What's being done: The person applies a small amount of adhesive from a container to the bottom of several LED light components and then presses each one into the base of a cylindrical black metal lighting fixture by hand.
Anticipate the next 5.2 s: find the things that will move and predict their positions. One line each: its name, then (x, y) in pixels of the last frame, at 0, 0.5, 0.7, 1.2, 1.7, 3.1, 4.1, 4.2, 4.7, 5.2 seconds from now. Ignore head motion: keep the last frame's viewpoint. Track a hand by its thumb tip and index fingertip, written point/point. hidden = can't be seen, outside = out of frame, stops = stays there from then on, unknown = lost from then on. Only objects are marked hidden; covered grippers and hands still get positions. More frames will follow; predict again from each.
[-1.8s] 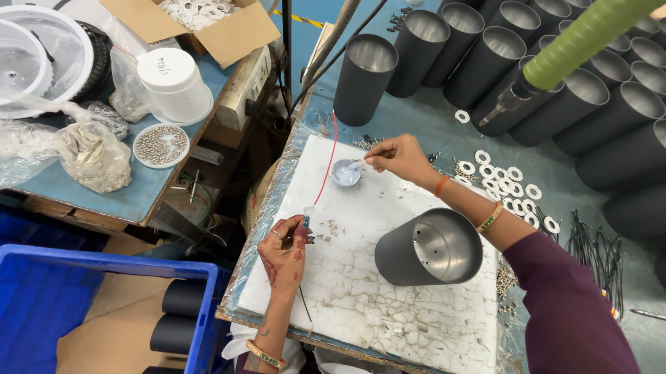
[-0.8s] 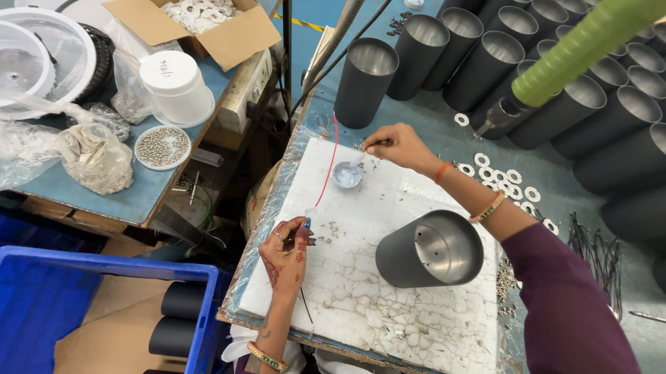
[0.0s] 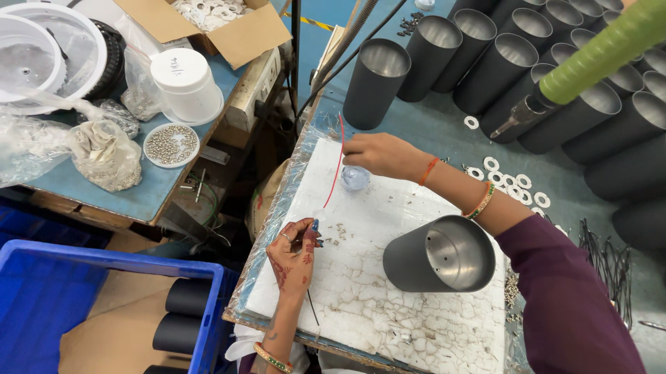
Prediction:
small wooden applicator stick: (348, 168) (351, 164) (354, 162) (368, 165) (359, 166) (355, 167) (373, 148) (374, 147) (375, 160) (370, 168)
right hand: (358, 164)/(348, 162) (369, 157)/(364, 158) (374, 153)/(365, 156) (385, 160)/(380, 162) (376, 160)/(364, 162) (374, 161)/(367, 161) (381, 146)/(376, 144) (381, 144)/(377, 142) (385, 156)/(377, 156) (383, 172)/(376, 166)

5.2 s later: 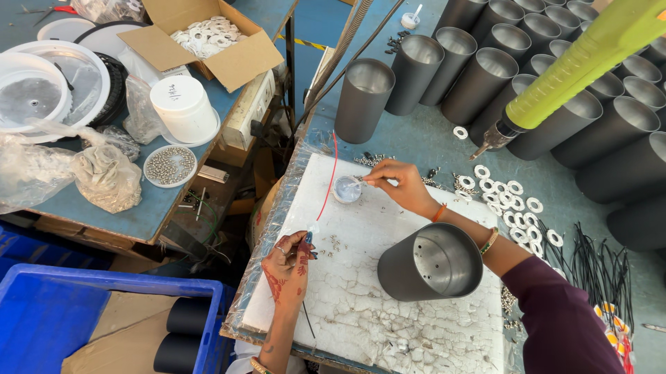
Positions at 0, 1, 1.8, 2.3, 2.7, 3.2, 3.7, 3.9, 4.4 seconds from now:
right hand: (371, 184)/(364, 178) (380, 192)/(372, 187) (369, 185)/(365, 184) (383, 190)/(378, 188) (368, 180)/(363, 175) (374, 177)/(373, 174) (371, 171)/(368, 168) stops

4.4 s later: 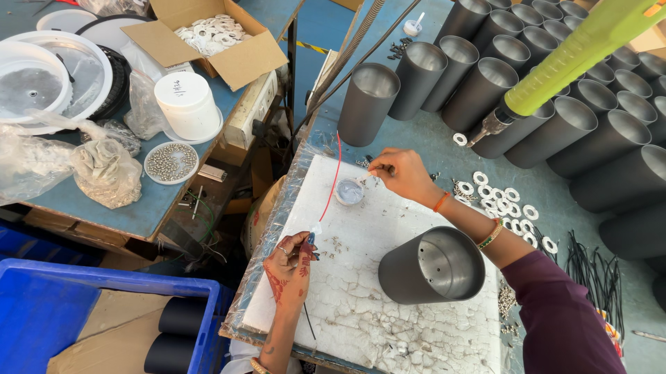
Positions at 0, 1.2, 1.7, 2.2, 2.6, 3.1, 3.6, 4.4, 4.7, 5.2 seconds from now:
small wooden applicator stick: (367, 176) (360, 180) (367, 180) (369, 177) (365, 179) (370, 189) (370, 181) (363, 182) (366, 188) (365, 202)
right hand: (374, 172)/(371, 169) (370, 175)/(365, 170) (378, 177)/(374, 173) (383, 174)/(378, 169) (377, 178)/(373, 172) (384, 191)/(379, 185) (380, 182)/(377, 176) (385, 181)/(370, 182) (388, 186)/(373, 187) (380, 206)/(371, 203)

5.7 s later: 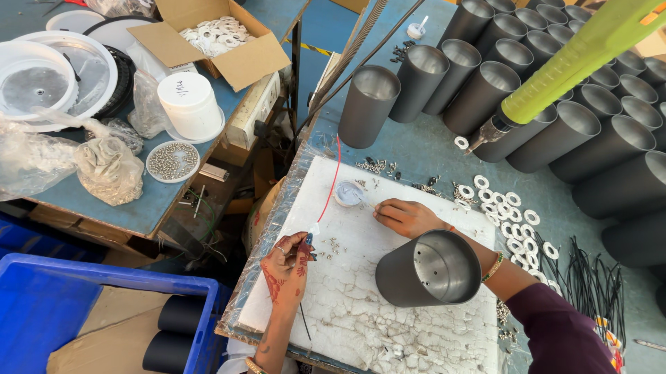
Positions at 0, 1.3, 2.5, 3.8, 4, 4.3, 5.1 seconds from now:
small wooden applicator stick: (370, 209) (370, 188) (361, 187) (355, 192) (360, 183) (364, 178) (365, 168)
LED chip with red and black wires: (314, 229) (315, 228) (314, 226) (314, 226) (314, 226) (313, 226) (342, 184)
left hand: (306, 244)/(307, 233) (306, 244)/(307, 233) (306, 242)/(308, 231) (307, 241)/(308, 231) (306, 243)/(308, 231) (307, 242)/(308, 232) (333, 198)/(334, 188)
right hand: (388, 223)/(378, 215) (382, 187)/(380, 183) (374, 190)/(369, 188) (363, 186)/(360, 184) (368, 177)/(365, 178) (373, 172)/(369, 175) (382, 166)/(374, 166)

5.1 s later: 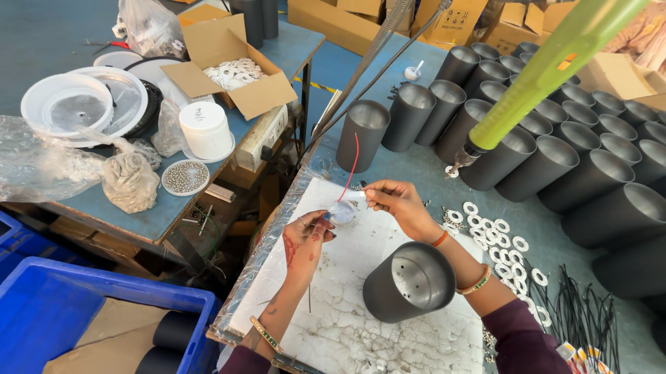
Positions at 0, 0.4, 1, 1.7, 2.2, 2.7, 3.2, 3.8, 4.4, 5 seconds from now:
small wooden applicator stick: (356, 194) (353, 206) (360, 218) (375, 215) (356, 199) stops
LED chip with red and black wires: (334, 208) (343, 210) (343, 213) (334, 208) (299, 222) (298, 222) (303, 224) (390, 257) (442, 253) (458, 291)
left hand: (325, 221)/(327, 212) (332, 219)/(339, 215) (334, 220)/(339, 217) (324, 219)/(328, 212) (293, 238)/(292, 224) (293, 238)/(293, 225) (295, 239)/(295, 226) (363, 272)/(375, 257) (366, 253)/(376, 239) (407, 288)/(411, 276)
right hand: (371, 192)/(364, 192) (364, 205)/(360, 202) (364, 228)/(368, 225) (379, 223)/(370, 215) (366, 200)/(361, 197) (356, 193)/(350, 190) (377, 190)/(371, 178) (442, 264)/(432, 249) (521, 262)/(527, 256) (465, 292)/(456, 277)

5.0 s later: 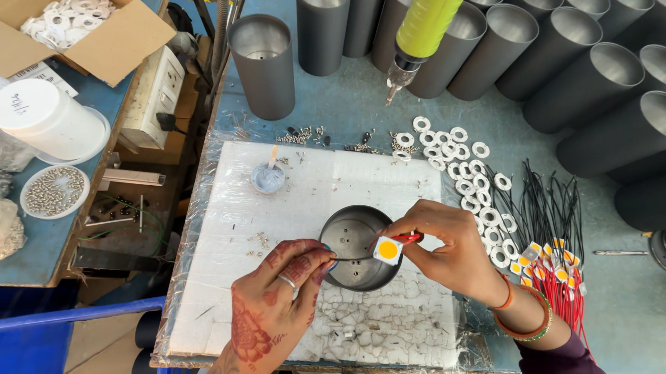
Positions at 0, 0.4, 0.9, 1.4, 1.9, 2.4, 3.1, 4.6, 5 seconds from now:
LED chip with red and black wires: (388, 250) (388, 257) (398, 260) (401, 261) (404, 258) (418, 248) (423, 244) (402, 271) (398, 277)
left hand: (327, 265)/(326, 252) (323, 262)/(325, 245) (320, 267)/(329, 247) (328, 260)/(331, 243) (329, 258)/(335, 236) (341, 254)/(343, 236) (345, 252)/(351, 235) (338, 278)/(338, 272) (332, 282)/(334, 273)
right hand: (401, 243)/(386, 233) (388, 240)/(383, 230) (393, 240)/(386, 228) (394, 245)/(386, 231) (395, 249)/(387, 232) (394, 245)/(390, 230) (394, 243)/(389, 228) (387, 263)/(384, 251) (400, 268)/(367, 251)

